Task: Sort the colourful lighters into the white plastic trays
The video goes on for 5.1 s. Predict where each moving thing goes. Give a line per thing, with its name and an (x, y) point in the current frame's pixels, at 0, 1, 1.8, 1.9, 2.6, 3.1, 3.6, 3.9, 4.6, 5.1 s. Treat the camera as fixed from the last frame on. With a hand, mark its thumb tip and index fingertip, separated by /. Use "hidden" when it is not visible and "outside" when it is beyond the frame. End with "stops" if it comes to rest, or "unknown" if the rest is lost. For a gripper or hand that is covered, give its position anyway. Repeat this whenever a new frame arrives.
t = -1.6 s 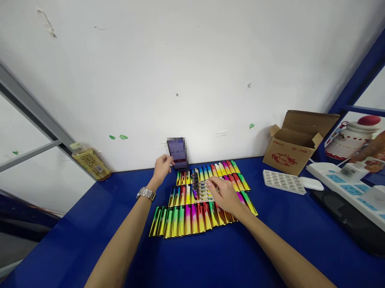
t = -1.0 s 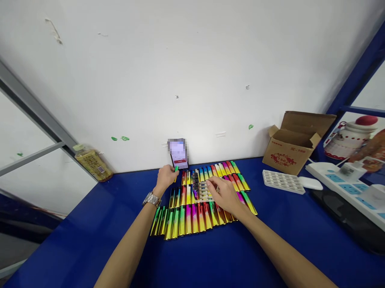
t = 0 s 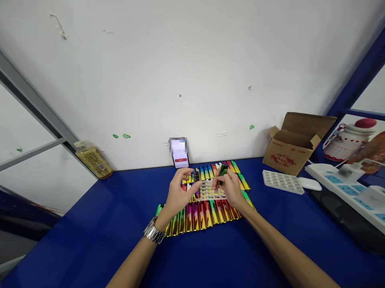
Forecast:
green and gold lighter: (223, 172) (223, 179) (221, 180) (219, 179) (205, 177) stops
red and gold lighter: (184, 175) (184, 175) (184, 175) (184, 175) (184, 175) (184, 175) (180, 174) (203, 163) (223, 175) (219, 178)
left hand: (199, 181)/(195, 171) (201, 195)/(195, 173) (202, 196)/(195, 174) (201, 197)/(195, 174) (201, 196)/(196, 175) (182, 175)/(182, 178) (181, 175)/(179, 181) (199, 170)/(197, 170) (202, 193)/(195, 172) (202, 194)/(195, 174)
right hand: (218, 177)/(216, 175) (222, 173)/(223, 186) (219, 174)/(220, 185) unknown

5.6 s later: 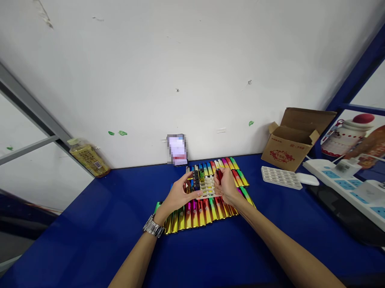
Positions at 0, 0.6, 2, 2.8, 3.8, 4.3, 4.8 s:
red and gold lighter: (220, 175) (213, 170) (202, 179) stops
silver and gold lighter: hidden hidden (186, 170) (225, 163) (223, 174) stops
left hand: (201, 191)/(193, 171) (201, 191)/(194, 172) (187, 174)/(184, 178) (198, 172)/(195, 167) (199, 184)/(194, 171) stops
right hand: (219, 165)/(215, 177) (215, 164)/(213, 173) (208, 174)/(207, 173) (222, 165)/(222, 168) (222, 165)/(225, 179) (221, 167)/(223, 177) (221, 164)/(218, 180)

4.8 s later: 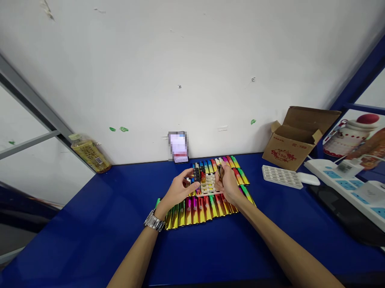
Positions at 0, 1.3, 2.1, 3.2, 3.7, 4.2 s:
silver and gold lighter: (221, 172) (203, 180) hidden hidden hidden hidden
blue and gold lighter: hidden (191, 169) (218, 160) (224, 173) (223, 174) (214, 171)
left hand: (199, 181)/(195, 169) (190, 171)/(189, 174) (214, 164)/(214, 165) (189, 169)/(193, 175) stops
right hand: (222, 162)/(218, 177) (207, 176)/(210, 183) (221, 164)/(214, 158) (222, 168)/(224, 177) (221, 167)/(223, 178) (215, 166)/(213, 171)

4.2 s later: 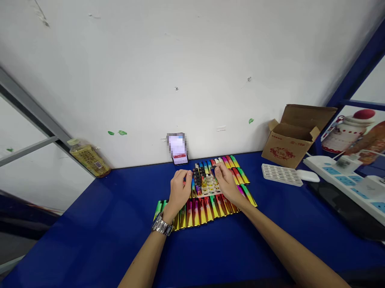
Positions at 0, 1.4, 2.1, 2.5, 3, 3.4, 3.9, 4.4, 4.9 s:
blue and gold lighter: (214, 171) (206, 181) hidden hidden hidden hidden hidden hidden hidden
silver and gold lighter: (197, 166) (197, 166) (192, 162) (196, 151) (219, 161) (219, 165) (224, 175) (219, 174) (207, 182)
left hand: (190, 172)/(193, 177) (189, 169)/(192, 175) (197, 169)/(197, 164) (199, 150)/(196, 151) (219, 161)/(219, 164) (191, 166)/(194, 170) (193, 173)/(195, 170) stops
right hand: (215, 167)/(213, 171) (211, 177)/(208, 180) (214, 173)/(212, 180) (216, 170)/(212, 171) (216, 169)/(214, 163) (217, 172)/(217, 179) (222, 165)/(223, 184) (222, 164)/(218, 179) (208, 179)/(206, 181)

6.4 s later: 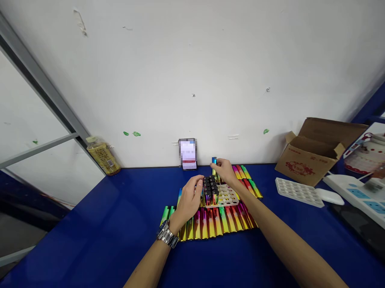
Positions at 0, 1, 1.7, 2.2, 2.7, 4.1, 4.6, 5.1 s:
blue and gold lighter: (214, 165) (231, 178) (226, 178) (220, 179) stops
blue and gold lighter: (215, 174) (215, 174) (215, 174) (215, 174) (215, 174) (232, 175) stops
right hand: (210, 164)/(214, 169) (228, 173)/(231, 184) (228, 168)/(222, 173) (221, 174)/(215, 175) (221, 173)/(214, 170) (233, 165)/(229, 179) (230, 170)/(222, 185) (231, 168)/(228, 184)

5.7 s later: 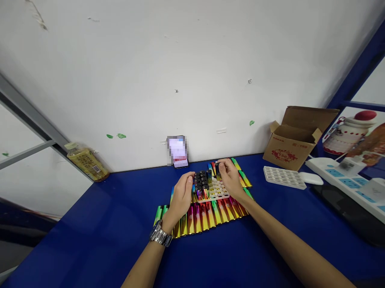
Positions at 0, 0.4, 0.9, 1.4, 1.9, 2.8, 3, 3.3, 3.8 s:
blue and gold lighter: (217, 169) (211, 176) (211, 179) hidden hidden hidden hidden hidden hidden
blue and gold lighter: (209, 166) (209, 166) (209, 166) (206, 168) (221, 162) (223, 171) (223, 171) (223, 171) (218, 167)
right hand: (220, 162)/(217, 166) (215, 172)/(213, 174) (216, 164)/(215, 170) (207, 170)/(209, 169) (219, 163)/(220, 166) (222, 162)/(224, 174) (221, 166)/(224, 176) (222, 165)/(224, 177) (218, 166)/(215, 166)

